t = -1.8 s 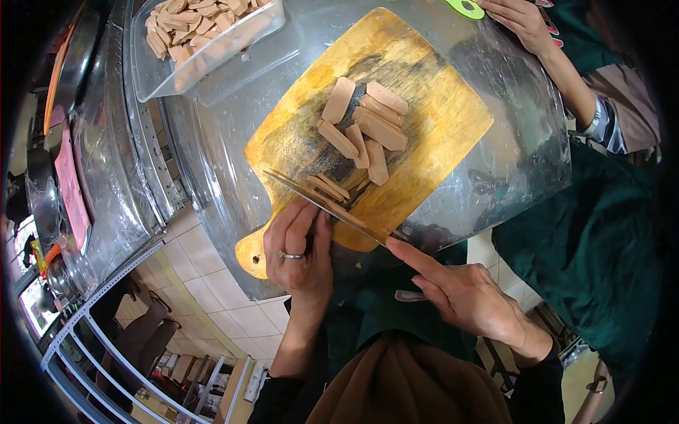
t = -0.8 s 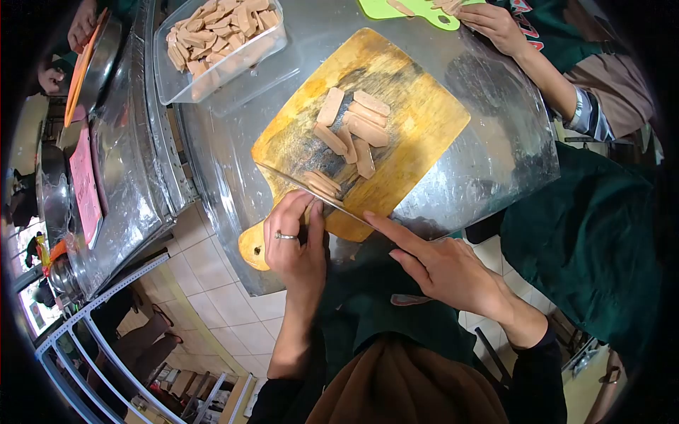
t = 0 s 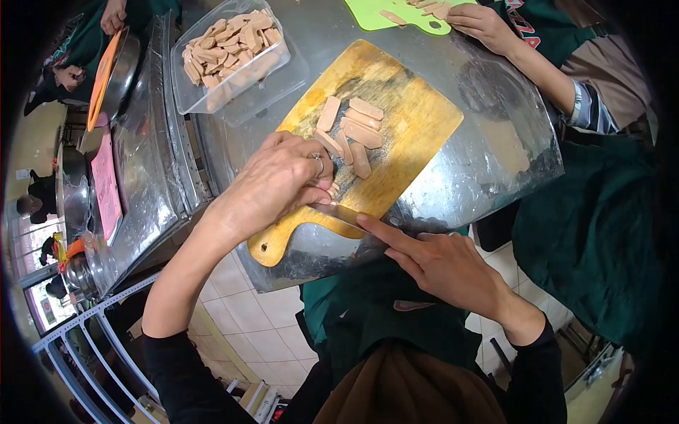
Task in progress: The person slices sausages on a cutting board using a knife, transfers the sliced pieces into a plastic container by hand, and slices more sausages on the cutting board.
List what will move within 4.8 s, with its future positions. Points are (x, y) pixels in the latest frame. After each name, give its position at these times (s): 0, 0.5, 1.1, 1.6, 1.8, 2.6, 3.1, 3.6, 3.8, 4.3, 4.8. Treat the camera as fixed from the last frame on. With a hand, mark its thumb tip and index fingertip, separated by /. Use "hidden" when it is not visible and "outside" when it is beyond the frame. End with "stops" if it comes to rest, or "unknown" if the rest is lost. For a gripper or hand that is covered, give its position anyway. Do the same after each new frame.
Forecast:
kitchen knife: (339, 214) (393, 240) (417, 214) (420, 206) (423, 205) (421, 201) (430, 196) (421, 194) (403, 201) (379, 221) (374, 223)
bunch of thin sausage strips: (327, 191) (323, 187) (322, 187) (297, 145) stops
flat sausage slice: (329, 143) (329, 143) (329, 143) (329, 143) (331, 146) (325, 196) (325, 196) (325, 196) (325, 196) (328, 192) (331, 192)
flat sausage slice: (329, 113) (329, 113) (329, 113) (329, 113) (329, 113) (329, 113) (333, 106) (310, 175) (316, 194) stops
left hand: (328, 203)/(318, 184) (315, 210)/(323, 167) (317, 199)/(317, 175) (296, 155)/(293, 122) (320, 152)/(328, 125) (292, 182)/(281, 170) (341, 112)/(319, 101) (316, 173)/(303, 164) (317, 189)/(306, 181) (316, 196)/(308, 180) (318, 197)/(309, 183)
right hand: (397, 258)/(370, 216) (453, 290)/(434, 248) (465, 275)/(453, 235) (466, 270)/(456, 230) (469, 269)/(459, 227) (462, 259)/(452, 219) (468, 262)/(461, 220) (462, 265)/(453, 221) (444, 269)/(432, 224) (425, 289)/(415, 237) (416, 291)/(405, 241)

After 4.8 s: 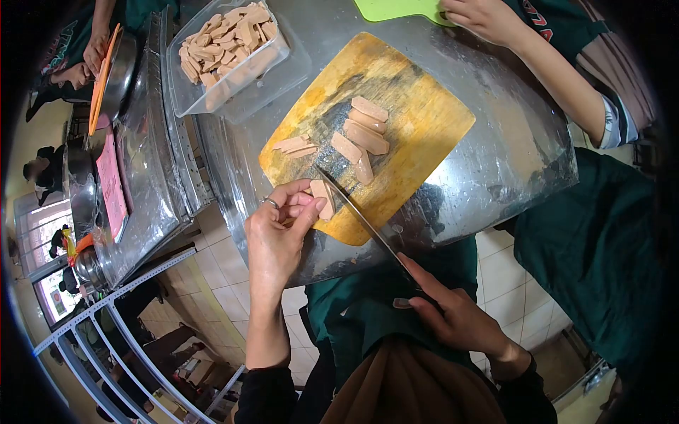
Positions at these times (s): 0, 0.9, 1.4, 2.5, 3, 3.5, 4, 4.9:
kitchen knife: (375, 232) (376, 225) (382, 219) (365, 234) (357, 225) (370, 226) (374, 213) (341, 198)
right hand: (414, 304)/(406, 252) (418, 291)/(406, 240) (419, 294)/(412, 237) (414, 315)/(389, 262) (403, 298)/(382, 241) (414, 300)/(399, 244) (420, 281)/(404, 227) (420, 269)/(383, 216)

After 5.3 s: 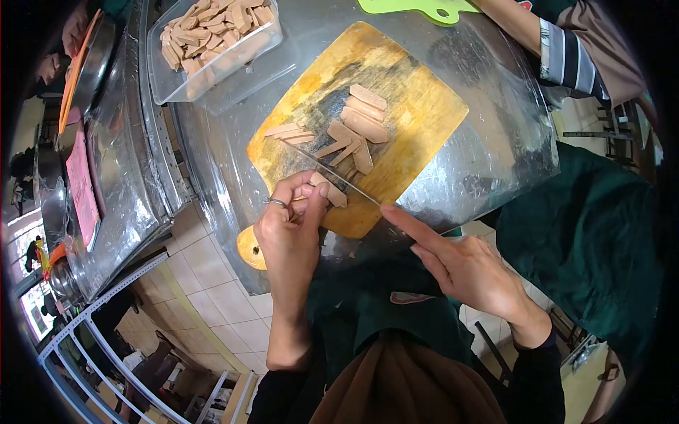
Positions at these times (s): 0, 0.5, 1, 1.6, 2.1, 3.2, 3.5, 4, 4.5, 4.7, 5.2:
kitchen knife: (355, 189) (367, 224) (358, 219) (332, 189) (349, 200) (355, 210) (354, 211) (350, 211) (333, 194) (324, 184) (330, 183)
right hand: (425, 259)/(396, 211) (418, 298)/(402, 247) (418, 301)/(397, 243) (389, 263)/(368, 211) (410, 266)/(387, 217) (407, 281)/(392, 227) (403, 282)/(389, 228) (404, 285)/(388, 229) (390, 264)/(369, 211) (385, 254)/(364, 203) (386, 257)/(367, 201)

